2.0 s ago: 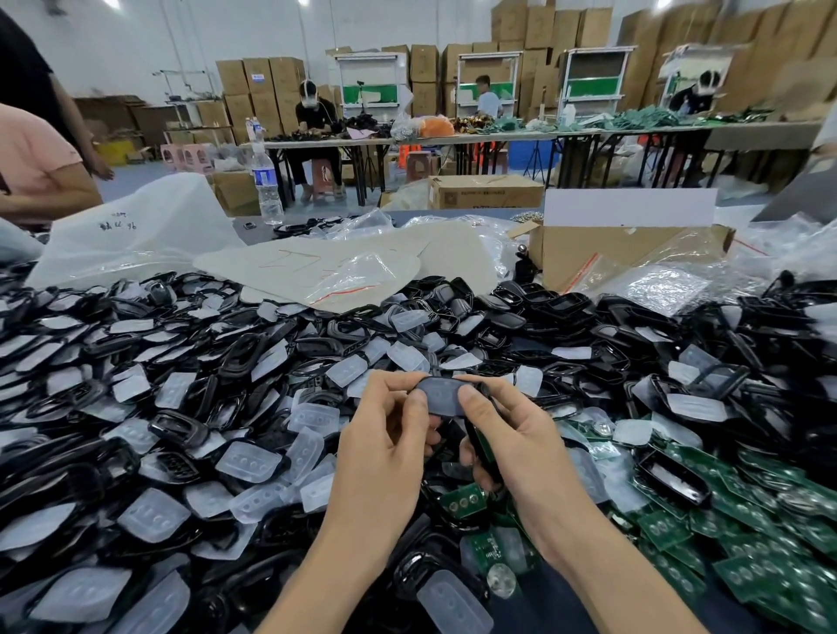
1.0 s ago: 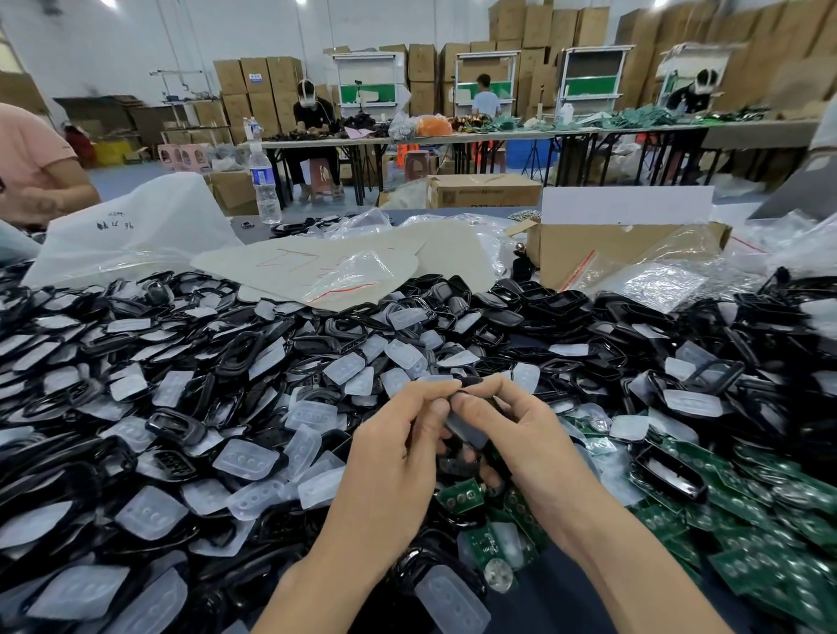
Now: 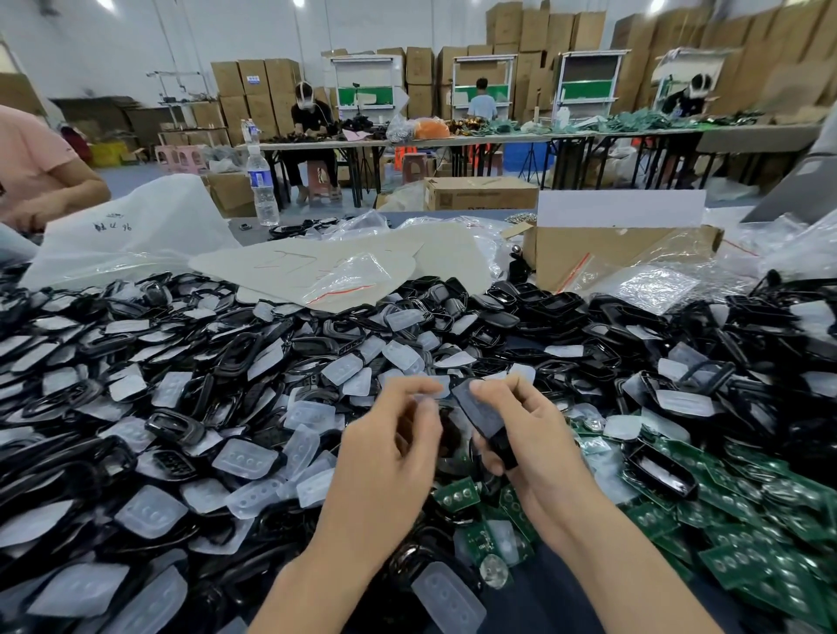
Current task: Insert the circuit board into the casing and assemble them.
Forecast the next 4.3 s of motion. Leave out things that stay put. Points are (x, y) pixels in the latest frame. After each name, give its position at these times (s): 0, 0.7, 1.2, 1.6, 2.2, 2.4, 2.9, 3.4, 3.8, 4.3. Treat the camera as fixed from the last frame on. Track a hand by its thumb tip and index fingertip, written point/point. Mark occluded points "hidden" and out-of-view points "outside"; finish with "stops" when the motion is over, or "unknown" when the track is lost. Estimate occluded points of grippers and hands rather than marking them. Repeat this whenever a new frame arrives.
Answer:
black casing half with translucent button pad: (479, 409) (432, 404) (431, 405) (428, 382) (381, 372) (402, 377) (406, 383) (435, 388) (438, 407) (408, 394)
black casing half with green circuit board: (501, 446) (482, 421) (481, 420) (477, 432) (470, 418) (467, 411) (492, 387) (506, 379) (500, 385) (483, 399)
left hand: (435, 401)/(453, 394) (407, 387)/(419, 391) (416, 386)/(423, 398) (438, 393)/(438, 384) (380, 372)/(399, 375) (400, 380)/(411, 358) (401, 388)/(414, 356) (428, 397)/(437, 360) (435, 404)/(441, 392) (427, 392)/(443, 392)
right hand: (465, 386)/(484, 406) (439, 402)/(440, 403) (438, 405)/(439, 407) (446, 393)/(444, 399) (457, 407)/(435, 384) (457, 403)/(436, 386) (459, 395)/(454, 394) (481, 375)/(469, 379) (464, 383)/(454, 389) (438, 394)/(419, 391)

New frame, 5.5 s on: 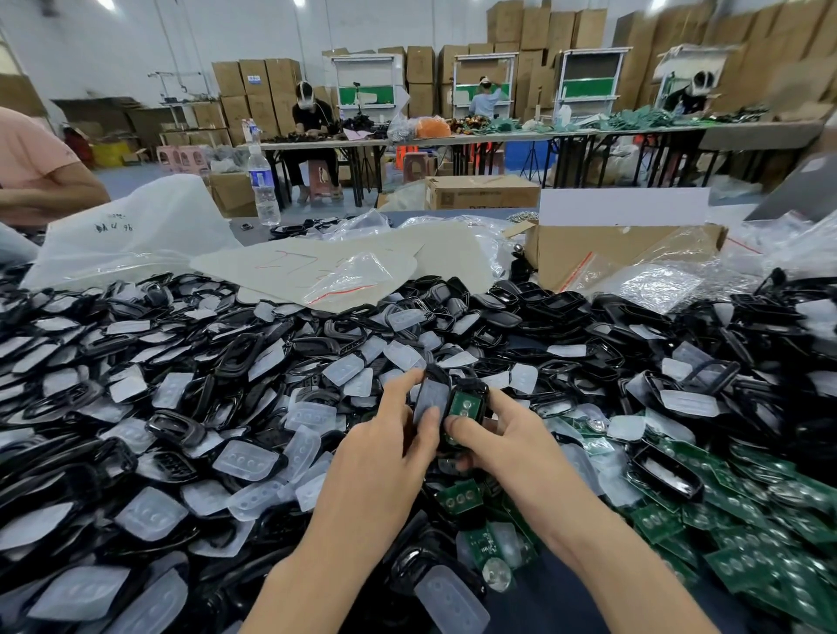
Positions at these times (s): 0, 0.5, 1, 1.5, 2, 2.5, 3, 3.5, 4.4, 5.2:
black casing half with translucent button pad: (430, 397) (426, 403) (438, 400) (449, 400) (449, 412) (450, 409) (451, 404) (476, 384) (472, 384) (472, 391)
black casing half with green circuit board: (464, 413) (458, 420) (455, 406) (460, 405) (454, 416) (456, 413) (454, 410) (479, 389) (474, 389) (475, 396)
left hand: (440, 414)/(431, 372) (432, 410)/(419, 363) (444, 432)/(441, 381) (446, 426)/(463, 363) (459, 425)/(457, 397) (459, 421)/(452, 403) (453, 420)/(441, 419) (437, 385)/(453, 419) (439, 389)/(454, 420) (451, 402)/(447, 386)
right hand: (446, 422)/(439, 404) (443, 414)/(427, 417) (443, 402)/(425, 418) (444, 394)/(419, 409) (469, 381)/(437, 397) (467, 381)/(437, 399) (467, 386)/(435, 399) (487, 368)/(445, 376) (472, 373)/(437, 365) (462, 390)/(464, 370)

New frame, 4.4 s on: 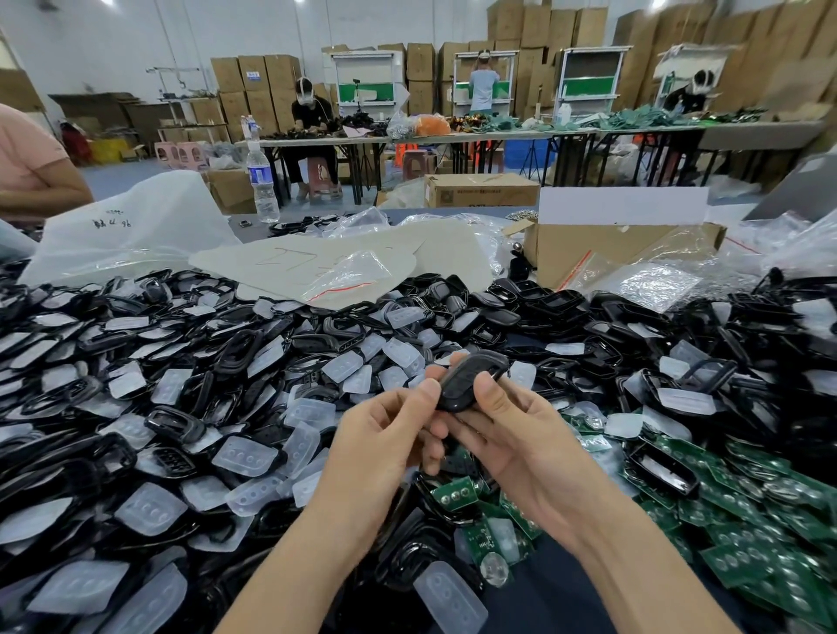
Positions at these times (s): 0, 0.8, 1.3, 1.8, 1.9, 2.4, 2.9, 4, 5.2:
black casing half with translucent button pad: (471, 380) (471, 387) (463, 392) (467, 388) (468, 387) (453, 386) (442, 396) (423, 401) (438, 387)
black casing half with green circuit board: (473, 386) (474, 392) (466, 398) (470, 393) (471, 392) (456, 391) (445, 401) (426, 406) (440, 391)
left hand: (439, 385)/(453, 416) (450, 398)/(446, 383) (419, 400)/(427, 400) (438, 395)/(442, 385) (441, 395)/(444, 379) (434, 389)/(432, 382) (432, 407)/(444, 383) (408, 369)/(432, 383) (435, 394)/(437, 372)
right hand: (471, 369)/(437, 362) (461, 386)/(464, 366) (450, 399)/(452, 379) (462, 398)/(460, 374) (462, 398)/(462, 374) (488, 368)/(449, 363) (477, 378)/(424, 365) (450, 386)/(431, 370) (468, 377)/(417, 378)

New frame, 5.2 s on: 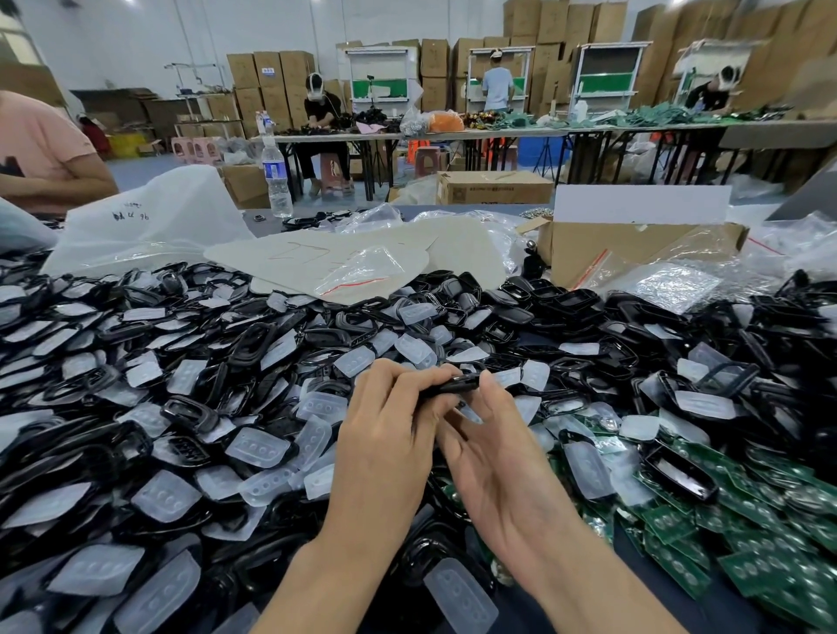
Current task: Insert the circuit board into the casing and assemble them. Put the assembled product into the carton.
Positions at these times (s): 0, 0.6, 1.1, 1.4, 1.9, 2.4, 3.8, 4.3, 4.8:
black casing half with translucent button pad: (451, 384) (457, 384) (449, 376) (456, 376) (456, 382) (456, 383) (645, 392) hidden hidden
black casing half with green circuit board: (454, 388) (459, 388) (451, 380) (457, 379) (458, 386) (458, 387) (646, 398) hidden hidden
left hand: (448, 391)/(451, 369) (421, 394)/(437, 383) (430, 380)/(437, 369) (451, 389)/(462, 367) (448, 390)/(452, 381) (445, 390)/(458, 371) (627, 403)/(633, 381) unknown
right hand: (482, 375)/(430, 375) (479, 378)/(433, 375) (464, 381)/(448, 364) (462, 390)/(457, 379) (467, 384)/(462, 362) (471, 391)/(473, 384) (648, 394)/(634, 380) unknown

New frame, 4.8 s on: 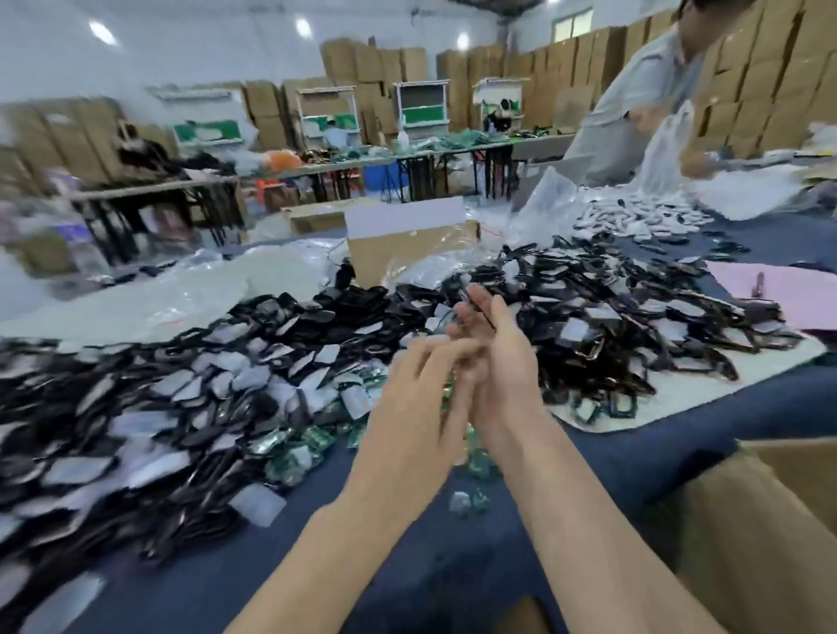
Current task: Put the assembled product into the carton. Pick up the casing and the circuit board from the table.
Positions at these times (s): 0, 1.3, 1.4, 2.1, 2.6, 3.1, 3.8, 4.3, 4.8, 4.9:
green circuit board: hidden (184, 375) (175, 374) (163, 367) (208, 377) (215, 382) (222, 381) stops
black casing half: hidden hidden hidden (273, 351) (238, 373) (228, 376) (226, 377) (222, 377) stops
left hand: (473, 374)/(479, 346) (190, 367)/(179, 356) (182, 366)/(177, 356) (171, 370)/(189, 354) (198, 374)/(211, 353) (217, 386)/(200, 367) (222, 384)/(207, 367) (223, 384)/(204, 366) (219, 385)/(211, 373) (219, 387)/(215, 371)
right hand: (494, 299)/(464, 290) (291, 330)/(314, 318) (300, 335)/(313, 315) (271, 359)/(276, 337) (244, 389)/(238, 366) (231, 394)/(225, 369) (235, 396)/(227, 373) (226, 392)/(221, 370) (220, 394)/(218, 379) (219, 397)/(218, 384)

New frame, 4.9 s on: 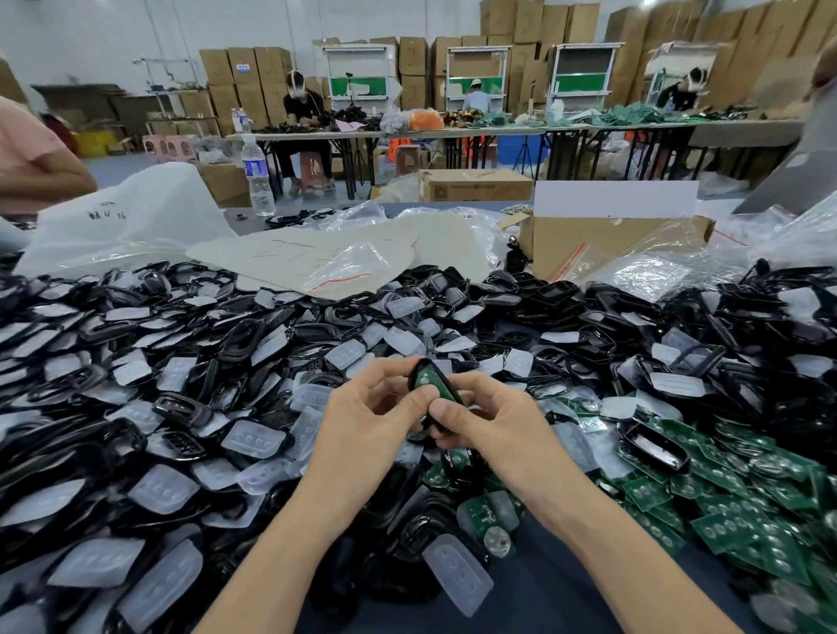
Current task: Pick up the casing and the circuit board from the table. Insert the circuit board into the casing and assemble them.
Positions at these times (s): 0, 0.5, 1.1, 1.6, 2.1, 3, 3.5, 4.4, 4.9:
green circuit board: (433, 387) (306, 343) (258, 342) (269, 340) (309, 349) (207, 310) (130, 287) (338, 344) (496, 417)
black casing half: (435, 388) (304, 353) (254, 347) (264, 348) (305, 355) (207, 311) (127, 290) (338, 345) (496, 418)
black casing half with translucent button pad: hidden hidden hidden hidden hidden hidden hidden (269, 294) (454, 399)
left hand: (428, 390)/(431, 371) (145, 369)/(166, 356) (82, 356)/(93, 371) (182, 363)/(145, 373) (187, 365)/(167, 368) (56, 304)/(60, 334) (27, 335)/outside (269, 302)/(260, 298) (459, 414)/(452, 408)
right hand: (428, 406)/(425, 385) (283, 356)/(289, 336) (241, 341)/(247, 314) (254, 343)/(258, 317) (297, 348)/(299, 323) (205, 302)/(196, 276) (121, 283)/(119, 261) (312, 346)/(311, 334) (472, 409)/(459, 430)

